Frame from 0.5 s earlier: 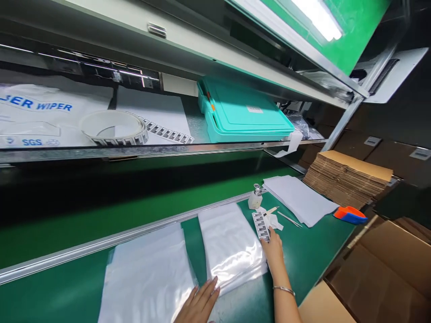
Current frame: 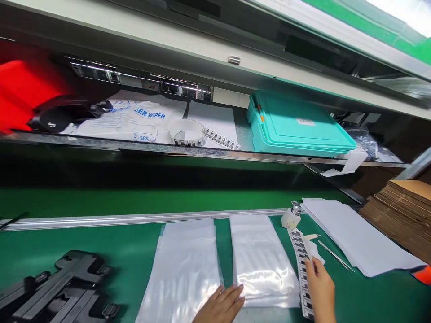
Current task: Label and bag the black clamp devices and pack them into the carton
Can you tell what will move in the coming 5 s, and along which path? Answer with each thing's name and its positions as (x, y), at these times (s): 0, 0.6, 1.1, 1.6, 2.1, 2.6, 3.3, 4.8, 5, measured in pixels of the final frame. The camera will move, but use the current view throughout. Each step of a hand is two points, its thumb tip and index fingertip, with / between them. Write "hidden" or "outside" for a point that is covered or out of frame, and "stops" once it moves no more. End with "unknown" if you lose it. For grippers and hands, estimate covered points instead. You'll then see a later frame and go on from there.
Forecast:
strip of black-and-white barcode labels: (304, 272) (287, 260) (239, 274) (231, 263) (191, 264) (181, 277) (180, 271) (193, 271) (193, 272)
left hand: outside/(244, 299) (237, 322)/(245, 293) (204, 288)/(216, 282) (207, 292)/(214, 296) (200, 285)/(205, 286) (178, 248)/(179, 250) (175, 242)/(179, 244) (205, 308)/(199, 317) (205, 309)/(200, 320)
right hand: (306, 260)/(305, 259) (292, 251)/(294, 250) (249, 257)/(249, 250) (240, 259)/(238, 252) (202, 299)/(205, 314) (200, 318)/outside (206, 303)/outside (204, 300)/(207, 315) (203, 301)/(208, 318)

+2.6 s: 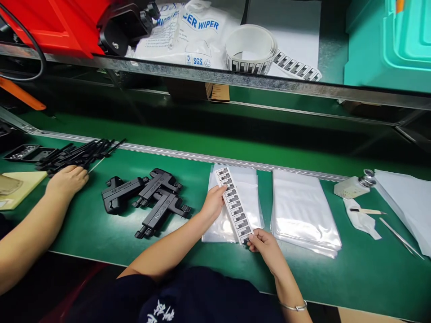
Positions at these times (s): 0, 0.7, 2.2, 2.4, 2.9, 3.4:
left hand: (229, 184)/(230, 186) (226, 179)/(230, 181) (251, 229)/(244, 232) stops
right hand: (248, 234)/(249, 241) (254, 227)/(248, 238) (251, 225)/(251, 234) (250, 225)/(251, 235) (249, 224)/(251, 234) (245, 227)/(247, 235)

